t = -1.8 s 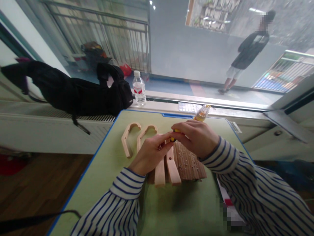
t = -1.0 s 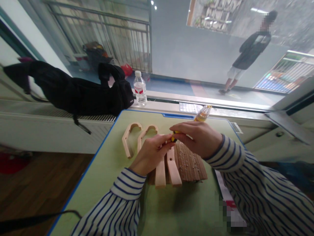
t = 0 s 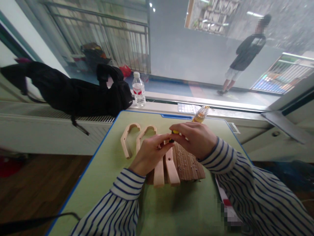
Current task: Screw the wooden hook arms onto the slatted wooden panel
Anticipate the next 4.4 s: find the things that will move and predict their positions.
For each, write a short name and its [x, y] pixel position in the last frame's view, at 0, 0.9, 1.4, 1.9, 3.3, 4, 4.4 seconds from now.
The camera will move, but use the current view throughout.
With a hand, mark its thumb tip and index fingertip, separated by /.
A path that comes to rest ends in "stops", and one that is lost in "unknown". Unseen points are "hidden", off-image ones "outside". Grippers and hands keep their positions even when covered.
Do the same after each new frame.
left hand: [172, 145]/[174, 137] [171, 144]/[174, 139] [171, 145]/[174, 138] [172, 145]/[174, 138] [171, 145]/[173, 139] [171, 144]/[173, 140] [169, 144]/[173, 143]

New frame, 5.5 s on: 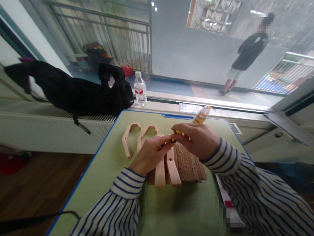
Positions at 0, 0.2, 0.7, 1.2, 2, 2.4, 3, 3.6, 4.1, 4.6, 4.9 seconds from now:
right hand: [173, 137]/[172, 131] [172, 136]/[172, 131] [171, 136]/[171, 129] [173, 137]/[171, 130] [173, 135]/[173, 128] [176, 134]/[170, 130] [175, 135]/[171, 129] [231, 154]/[230, 159] [231, 161]/[229, 166] [229, 160]/[228, 166] [229, 158]/[228, 163]

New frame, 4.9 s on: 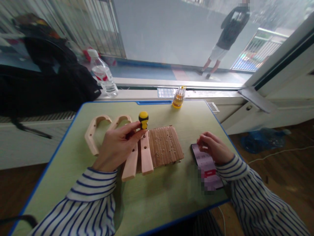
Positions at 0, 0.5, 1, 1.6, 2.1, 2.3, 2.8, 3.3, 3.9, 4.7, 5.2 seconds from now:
yellow and black screwdriver: [144, 125] [144, 125] [143, 126] [140, 127] [140, 125] [140, 126] [138, 123] stops
left hand: [145, 132]/[143, 123] [144, 132]/[143, 124] [144, 133]/[143, 123] [141, 133]/[143, 125] [140, 133]/[144, 124] stops
right hand: [201, 136]/[201, 141] [199, 132]/[198, 133] [163, 119]/[158, 112] [136, 121]/[134, 116] [133, 120]/[137, 118] [132, 122]/[138, 119] [131, 120]/[128, 112] [128, 121]/[132, 119] [130, 122]/[129, 112] [131, 120]/[133, 115] [129, 120]/[125, 113]

